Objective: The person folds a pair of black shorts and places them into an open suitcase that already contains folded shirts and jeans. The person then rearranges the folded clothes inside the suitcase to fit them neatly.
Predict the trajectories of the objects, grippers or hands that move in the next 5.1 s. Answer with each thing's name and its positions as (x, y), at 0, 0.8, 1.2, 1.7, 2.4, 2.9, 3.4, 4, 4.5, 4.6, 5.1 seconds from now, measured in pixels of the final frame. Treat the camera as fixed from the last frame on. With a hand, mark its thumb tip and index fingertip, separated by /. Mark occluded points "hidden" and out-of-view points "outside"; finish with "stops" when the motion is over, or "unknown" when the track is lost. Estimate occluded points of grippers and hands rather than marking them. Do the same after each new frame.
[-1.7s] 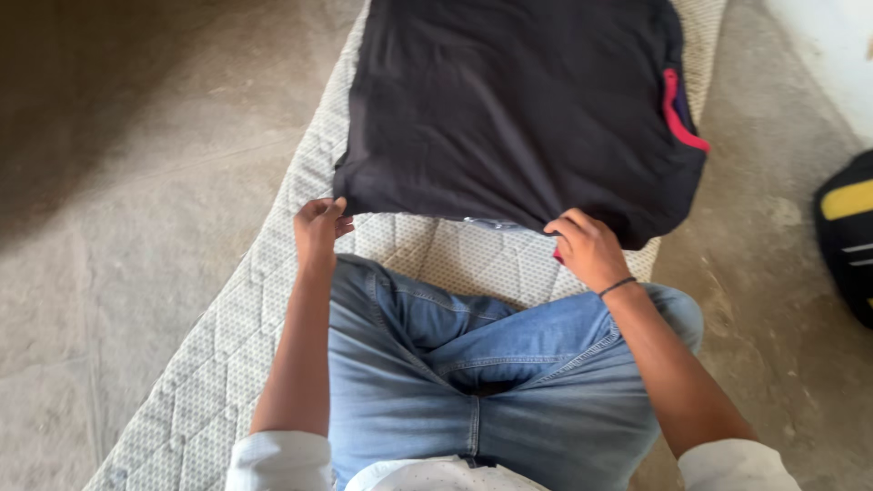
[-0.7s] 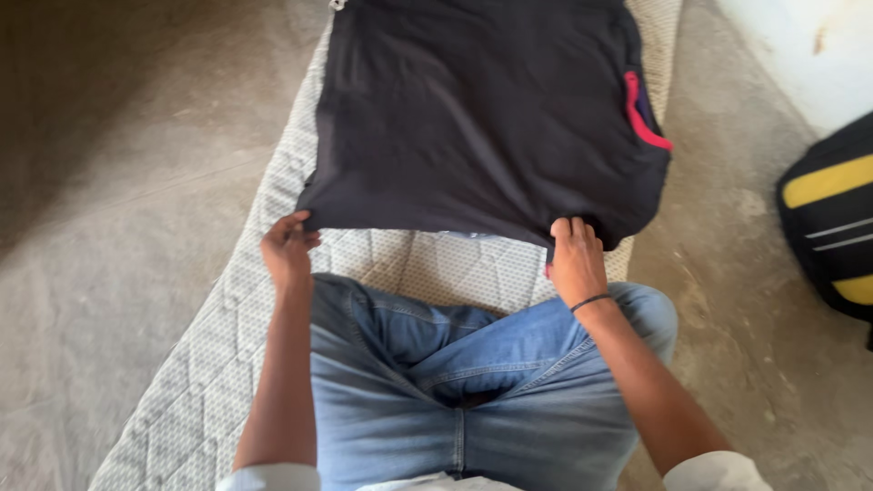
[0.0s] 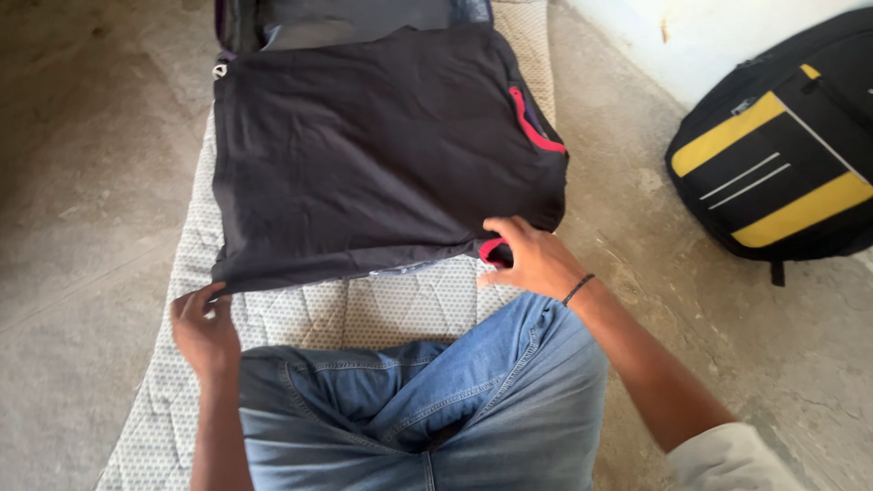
black garment with red trim: (382, 157) (380, 144) (385, 146) (392, 147) (384, 155) (378, 157) (394, 155) (389, 164) (379, 141) (373, 130) (347, 107)
left hand: (226, 297)/(220, 284) (229, 286)/(227, 277) (228, 284)/(227, 276) (453, 262)/(457, 257) (469, 279)/(465, 275) (378, 294)/(384, 296) (220, 280)/(198, 296) (215, 297)/(202, 290) (203, 282)/(209, 250) (195, 253)/(197, 233) (184, 143)/(189, 151)
right hand: (491, 275)/(496, 229) (545, 255)/(535, 237) (552, 275)/(547, 252) (526, 287)/(534, 270) (535, 228)/(540, 226) (560, 219)/(544, 229) (545, 219)/(551, 243) (555, 228)/(574, 204) (551, 204)/(547, 193) (555, 183)/(551, 173) (487, 95)/(500, 104)

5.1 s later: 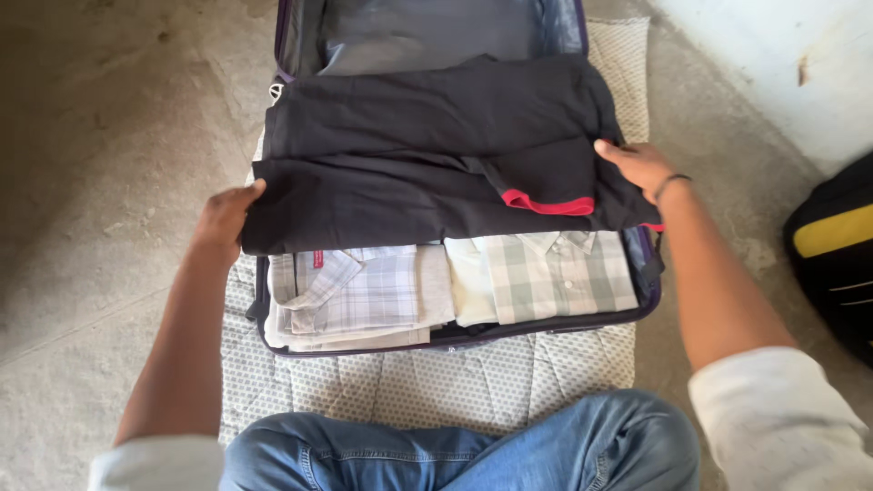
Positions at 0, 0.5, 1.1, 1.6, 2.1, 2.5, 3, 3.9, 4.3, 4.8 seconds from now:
black garment with red trim: (436, 157) (438, 164) (434, 157) (439, 162) (449, 155) (461, 156) (463, 158) (446, 163) (439, 146) (420, 150)
left hand: (262, 188)/(266, 194) (274, 181)/(268, 179) (273, 188)/(265, 206) (282, 206)/(277, 218) (286, 205)/(267, 224) (279, 197)/(270, 214) (274, 219)/(256, 208) (336, 202)/(324, 175) (298, 171)/(275, 156) (266, 176)/(256, 168)
right hand: (598, 152)/(609, 160) (583, 158)/(569, 147) (565, 120)/(571, 104) (574, 62)/(569, 59) (644, 168)/(653, 191) (656, 176)/(657, 173) (660, 180)/(662, 174) (517, 152)/(508, 141) (483, 105)/(476, 106) (481, 87)/(487, 75)

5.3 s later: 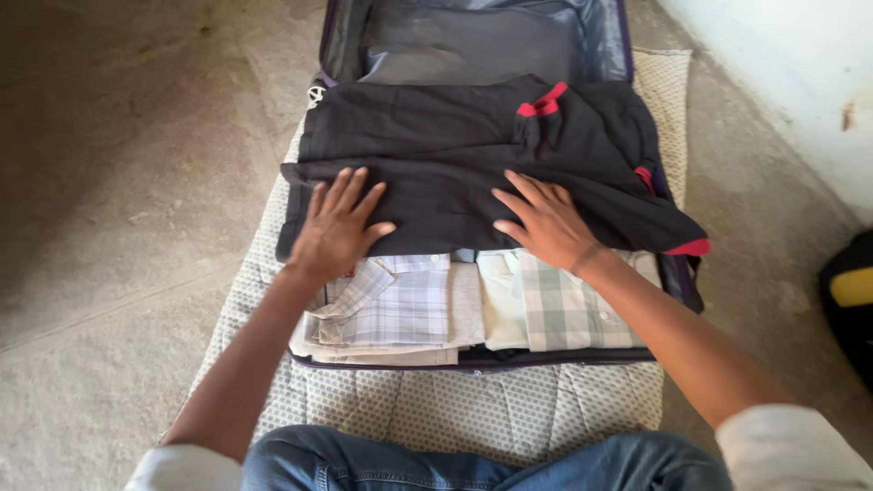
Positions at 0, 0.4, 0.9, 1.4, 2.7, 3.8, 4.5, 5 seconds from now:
black garment with red trim: (471, 170) (484, 172) (505, 185) (492, 182) (494, 184) (479, 175) (502, 182) (510, 176)
left hand: (391, 227)/(377, 184) (332, 249)/(320, 221) (311, 256)/(316, 245) (363, 204)/(365, 191) (320, 243)/(349, 222) (327, 251)/(336, 236) (462, 214)/(467, 201) (344, 208)/(335, 201)
right hand: (501, 226)/(498, 192) (672, 267)/(676, 241) (693, 271)/(695, 270) (633, 164)/(641, 152) (649, 287)/(649, 277) (611, 220)/(625, 184) (561, 225)/(548, 204) (557, 214)/(551, 192)

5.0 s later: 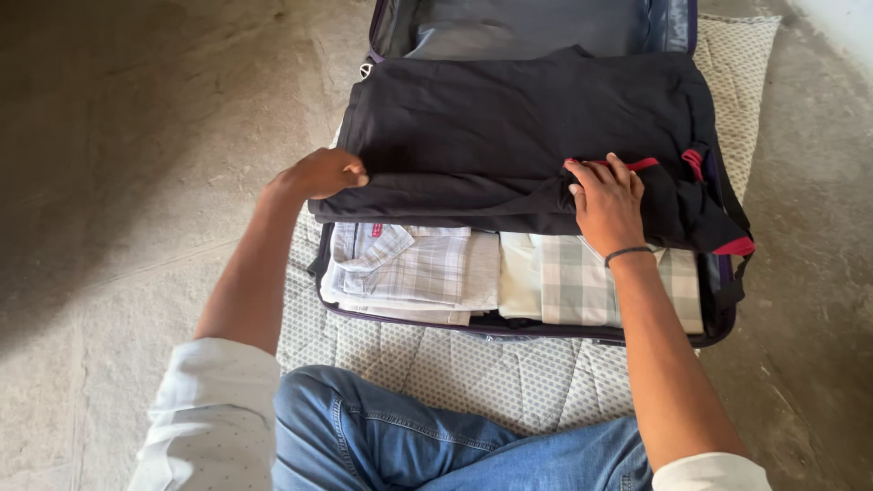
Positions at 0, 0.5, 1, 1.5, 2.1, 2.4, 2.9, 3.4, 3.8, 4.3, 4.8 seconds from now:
black garment with red trim: (525, 147) (495, 145) (502, 141) (508, 142) (510, 142) (509, 144) (513, 142) (516, 144) (523, 154) (515, 146) (513, 141)
left hand: (367, 178)/(362, 172) (375, 179)/(371, 166) (399, 197)/(394, 180) (362, 176)/(361, 166) (346, 174)/(347, 177) (341, 174)/(345, 175) (348, 165)/(337, 159) (487, 207)/(466, 168) (378, 207)/(368, 177) (467, 191)/(436, 154) (524, 198)/(507, 161)
right hand: (572, 186)/(567, 164) (688, 172)/(685, 158) (694, 174)/(701, 158) (692, 179)/(693, 165) (704, 174)/(701, 168) (713, 179)/(711, 174) (687, 182)/(702, 187) (530, 190)/(566, 144) (538, 198)/(575, 159) (555, 181)/(603, 150) (552, 183)/(593, 150)

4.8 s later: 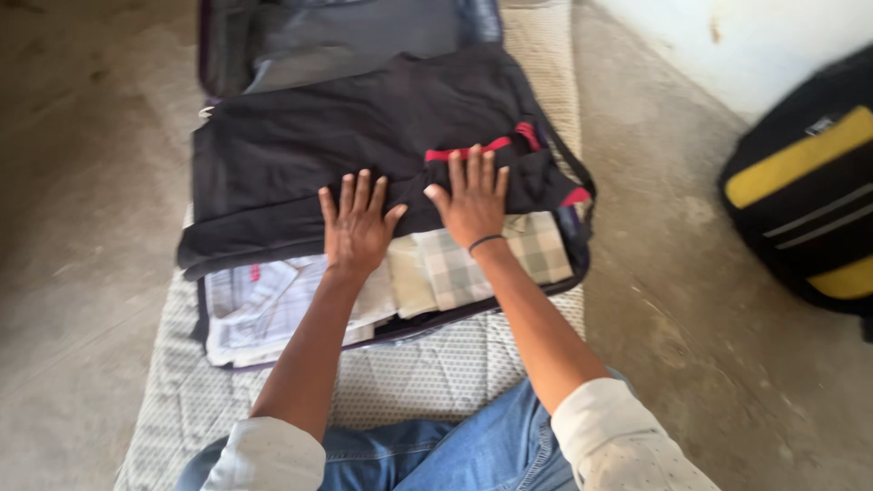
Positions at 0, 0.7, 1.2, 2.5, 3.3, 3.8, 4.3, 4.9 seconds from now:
open purple suitcase: (382, 164) (382, 164) (382, 164) (382, 164) (382, 166) (378, 152) (361, 164) (361, 164)
left hand: (403, 208)/(379, 177) (377, 237)/(350, 198) outside outside (217, 248)/(215, 254) (208, 241)/(207, 242) (252, 241)/(216, 198) (388, 143)/(386, 138)
right hand: (427, 188)/(455, 150) (533, 195)/(567, 156) (610, 421)/(606, 405) (651, 376)/(651, 373) (579, 222)/(595, 220) (581, 235)/(596, 231) (495, 225)/(511, 189) (453, 217)/(467, 184)

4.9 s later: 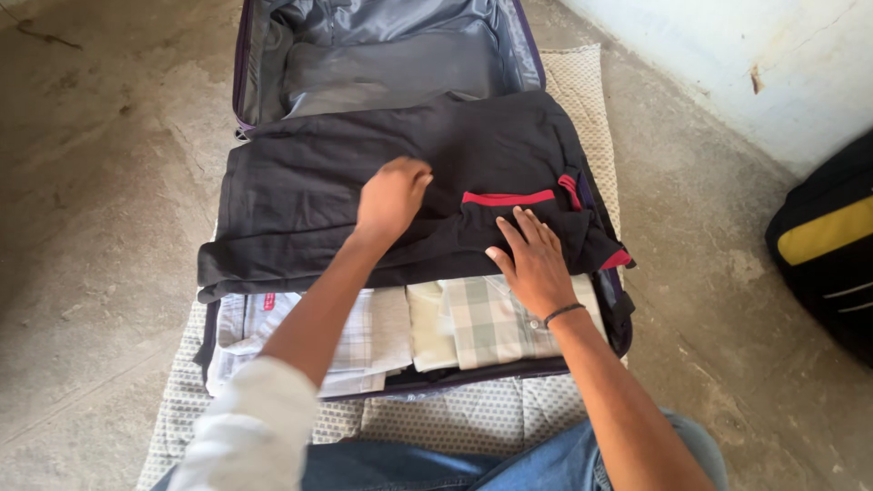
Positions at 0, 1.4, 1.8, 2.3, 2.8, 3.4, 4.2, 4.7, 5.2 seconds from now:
black garment with red trim: (406, 198) (398, 198) (410, 213) (423, 222) (406, 219) (405, 208) (412, 243) (412, 252) (405, 263)
left hand: (428, 177)/(425, 173) (324, 222)/(304, 187) (258, 144)/(254, 128) (282, 118)/(279, 117) (269, 122)/(264, 113) (262, 137)/(259, 126) (216, 222)/(227, 216) (237, 301)/(251, 293) (182, 293)/(191, 281)
right hand: (489, 250)/(502, 219) (466, 189)/(474, 156) (507, 90)/(507, 83) (523, 104)/(532, 102) (519, 107)/(543, 116) (560, 102)/(535, 85) (579, 165)/(576, 139) (569, 241)/(576, 226) (619, 227)/(640, 203)

